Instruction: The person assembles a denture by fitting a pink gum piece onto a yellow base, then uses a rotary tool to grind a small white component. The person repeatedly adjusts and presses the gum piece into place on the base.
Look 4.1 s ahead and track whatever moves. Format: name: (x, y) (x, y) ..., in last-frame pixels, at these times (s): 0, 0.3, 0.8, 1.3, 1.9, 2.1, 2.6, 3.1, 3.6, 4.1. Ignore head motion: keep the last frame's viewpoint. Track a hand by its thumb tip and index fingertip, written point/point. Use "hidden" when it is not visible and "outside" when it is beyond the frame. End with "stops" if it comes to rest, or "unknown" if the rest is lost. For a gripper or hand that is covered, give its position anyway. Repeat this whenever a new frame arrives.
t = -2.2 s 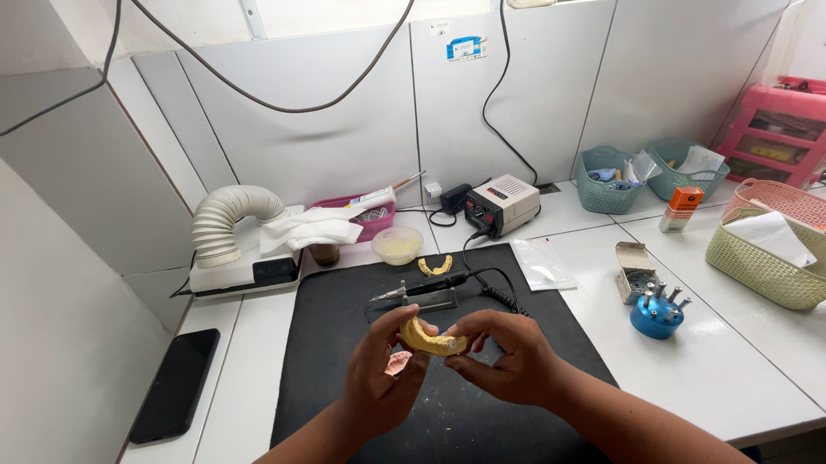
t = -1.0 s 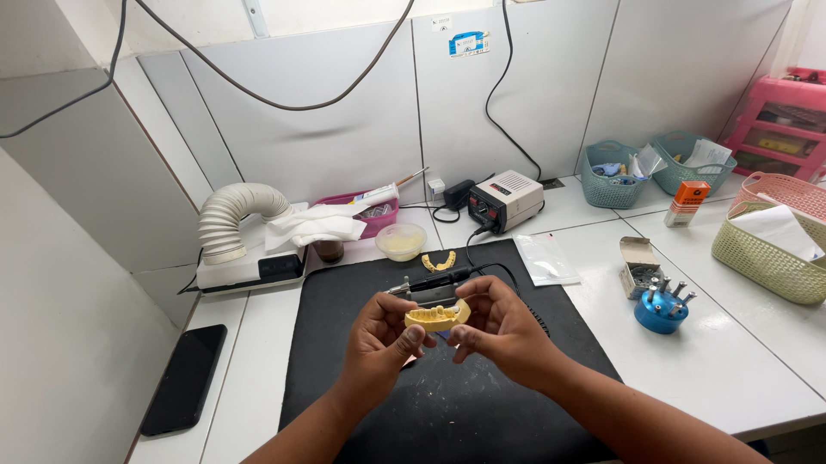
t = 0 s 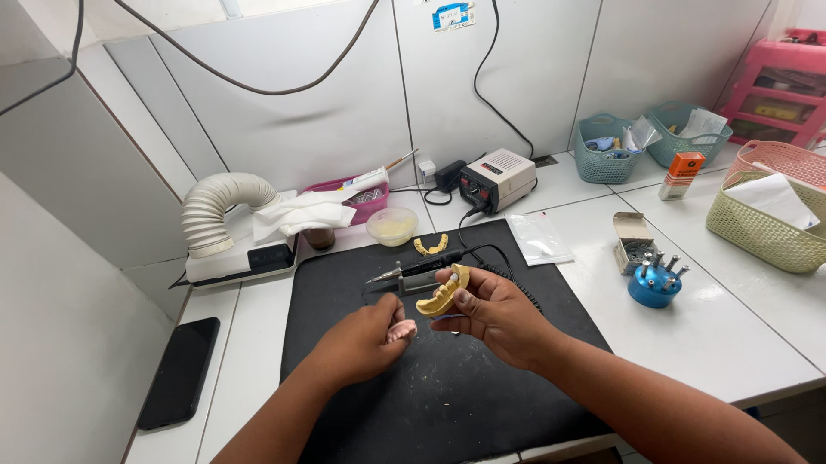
yellow dental cast base: (445, 295) (447, 309) (439, 317) (438, 315) (439, 315) (437, 317) (432, 336) (426, 342) (427, 342) (430, 349)
pink denture gum piece: (401, 331) (385, 303) (413, 300) (422, 303) (420, 306) (420, 308) (420, 319) (417, 321) (416, 322) (420, 330)
left hand: (411, 334)/(396, 325) (375, 298)/(409, 285) (405, 301)/(427, 293) (417, 311)/(429, 286) (421, 320)/(429, 285) (454, 364)/(427, 284) (432, 357)/(425, 306) (431, 360)/(431, 307) (444, 360)/(434, 314) (444, 366)/(432, 320)
right hand: (459, 286)/(436, 278) (457, 297)/(434, 281) (444, 313)/(439, 288) (446, 310)/(445, 290) (450, 308)/(450, 288) (449, 312)/(451, 292) (443, 364)/(446, 312) (441, 349)/(447, 318) (443, 351)/(446, 320) (445, 359)/(448, 331)

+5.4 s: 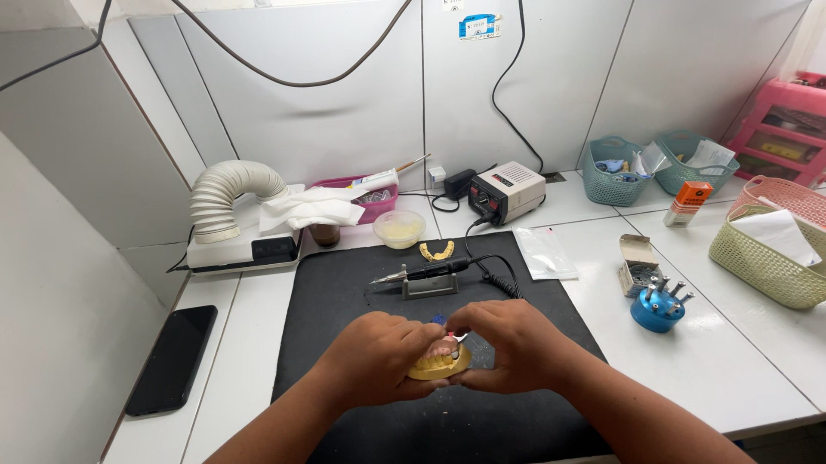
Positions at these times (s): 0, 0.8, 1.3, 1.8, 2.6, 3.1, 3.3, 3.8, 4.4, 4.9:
yellow dental cast base: (439, 367) (442, 380) (440, 387) (444, 386) (443, 367) (441, 361) (437, 352) stops
pink denture gum piece: (441, 348) (443, 360) (443, 367) (442, 364) (440, 346) (440, 343) (432, 337) stops
left hand: (442, 389)/(439, 335) (452, 410)/(441, 356) (453, 418)/(426, 372) (452, 413)/(421, 366) (452, 388)/(428, 348) (447, 383)/(425, 336) (447, 371)/(418, 335) (448, 373)/(415, 338) (448, 380)/(414, 344) (447, 380)/(417, 343)
right hand: (452, 383)/(450, 330) (458, 409)/(454, 351) (460, 420)/(450, 367) (459, 412)/(467, 365) (451, 395)/(450, 347) (450, 396)/(443, 330) (449, 387)/(442, 317) stops

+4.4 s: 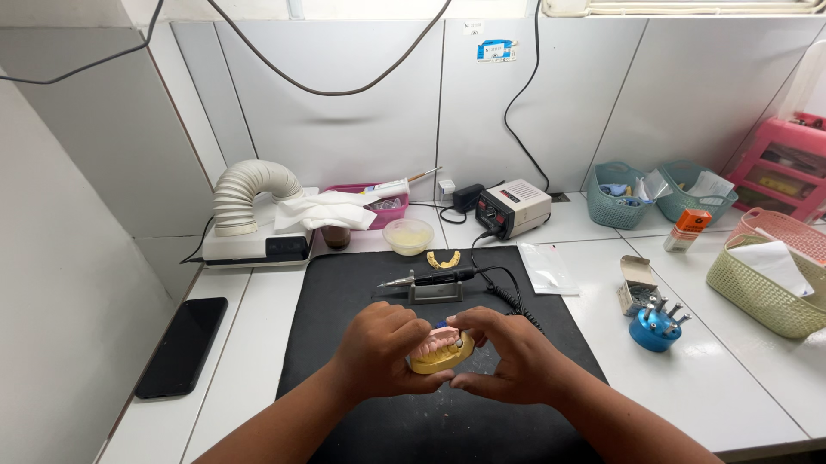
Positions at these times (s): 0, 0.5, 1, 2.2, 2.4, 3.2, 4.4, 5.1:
yellow dental cast base: (441, 357) (443, 357) (444, 360) (446, 339) (445, 349) (449, 366) (453, 354) (453, 354)
pink denture gum piece: (438, 340) (439, 340) (439, 341) (444, 323) (443, 332) (447, 350) (451, 336) (450, 336)
left hand: (454, 379)/(423, 343) (453, 379)/(426, 342) (451, 382)/(426, 345) (451, 365)/(441, 317) (446, 370)/(434, 330) (445, 390)/(446, 333) (450, 384)/(448, 292) (449, 391)/(449, 287)
right hand: (454, 390)/(451, 321) (455, 389)/(451, 321) (456, 387)/(456, 315) (453, 355)/(450, 308) (461, 366)/(449, 319) (466, 382)/(465, 348) (466, 369)/(474, 341) (465, 371)/(475, 340)

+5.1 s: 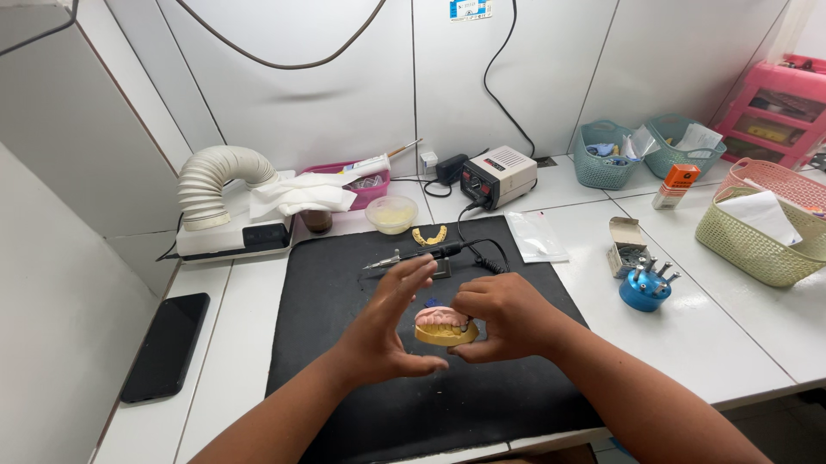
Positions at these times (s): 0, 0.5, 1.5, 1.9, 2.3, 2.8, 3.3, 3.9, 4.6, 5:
yellow dental cast base: (445, 335) (444, 339) (430, 311) (431, 313) (432, 315) (431, 317) (434, 315) (436, 318) (440, 324) (444, 333)
pink denture gum piece: (441, 317) (441, 321) (428, 296) (429, 298) (429, 298) (426, 299) (425, 299) (429, 304) (437, 310) (441, 316)
left hand: (444, 373)/(435, 268) (438, 364)/(441, 284) (433, 324)/(429, 293) (435, 326)/(431, 298) (437, 330)/(435, 296) (436, 331)/(437, 296) (442, 337)/(434, 276) (442, 340)/(440, 288) (441, 349)/(449, 287) (444, 356)/(451, 288)
right hand: (459, 352)/(467, 320) (460, 354)/(466, 324) (448, 326)/(448, 296) (445, 327)/(450, 301) (445, 324)/(450, 299) (444, 327)/(449, 300) (449, 322)/(459, 294) (447, 332)/(448, 292) (449, 341)/(451, 296) (455, 349)/(455, 313)

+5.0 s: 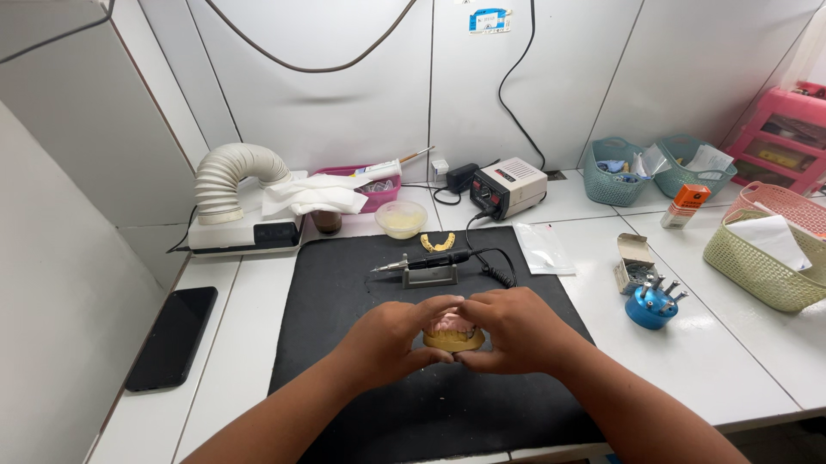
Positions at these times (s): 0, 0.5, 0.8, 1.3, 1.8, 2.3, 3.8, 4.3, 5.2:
yellow dental cast base: (453, 340) (459, 372) (458, 373) (455, 366) (463, 374) (444, 330) (442, 350) (445, 342) (486, 249)
pink denture gum piece: (450, 324) (454, 353) (453, 354) (454, 349) (460, 356) (440, 314) (440, 333) (441, 325) (479, 217)
left hand: (452, 364)/(462, 295) (458, 403)/(434, 355) (456, 399)/(427, 360) (452, 389)/(433, 351) (457, 403)/(432, 361) (450, 351)/(417, 326) (441, 372)/(427, 332) (442, 365)/(423, 324) (466, 302)/(462, 206)
right hand: (463, 358)/(464, 321) (473, 392)/(484, 353) (471, 393)/(485, 353) (468, 398)/(469, 344) (471, 408)/(481, 357) (457, 367)/(452, 309) (454, 378)/(446, 326) (456, 364)/(453, 318) (481, 270)/(498, 209)

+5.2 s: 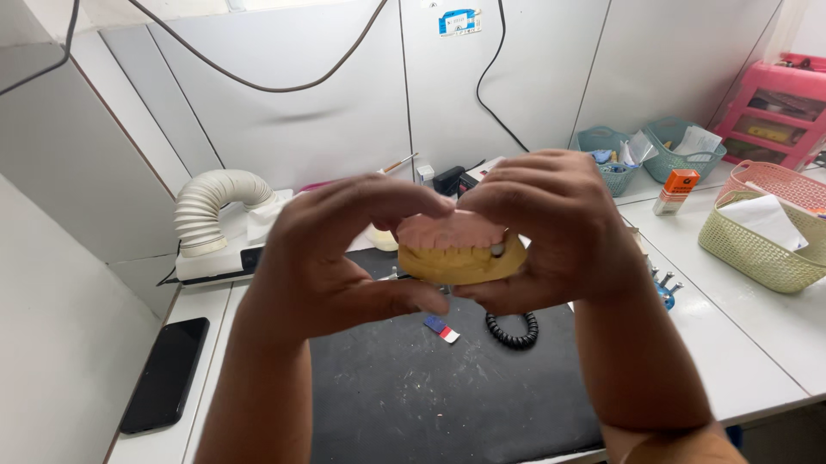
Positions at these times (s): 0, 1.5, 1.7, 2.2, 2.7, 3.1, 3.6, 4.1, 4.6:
yellow dental cast base: (460, 264) (461, 284) (468, 270) (483, 252) (481, 254) (481, 250) (464, 240) (467, 274) (466, 259)
pink denture gum piece: (449, 232) (449, 261) (454, 248) (468, 229) (468, 231) (471, 224) (405, 183) (352, 189) (392, 196)
left hand: (441, 322)/(430, 223) (470, 317)/(421, 252) (476, 303)/(438, 234) (445, 251)/(435, 231) (447, 250)/(433, 237) (450, 240)/(432, 236) (371, 200)/(360, 193) (302, 181)/(292, 174) (356, 181)/(371, 170)
right hand: (457, 285)/(470, 221) (506, 288)/(488, 249) (526, 254)/(498, 246) (527, 228)/(496, 225) (527, 229)/(505, 231) (528, 226)/(502, 220) (521, 212)/(487, 190) (522, 257)/(486, 227) (515, 243)/(484, 218)

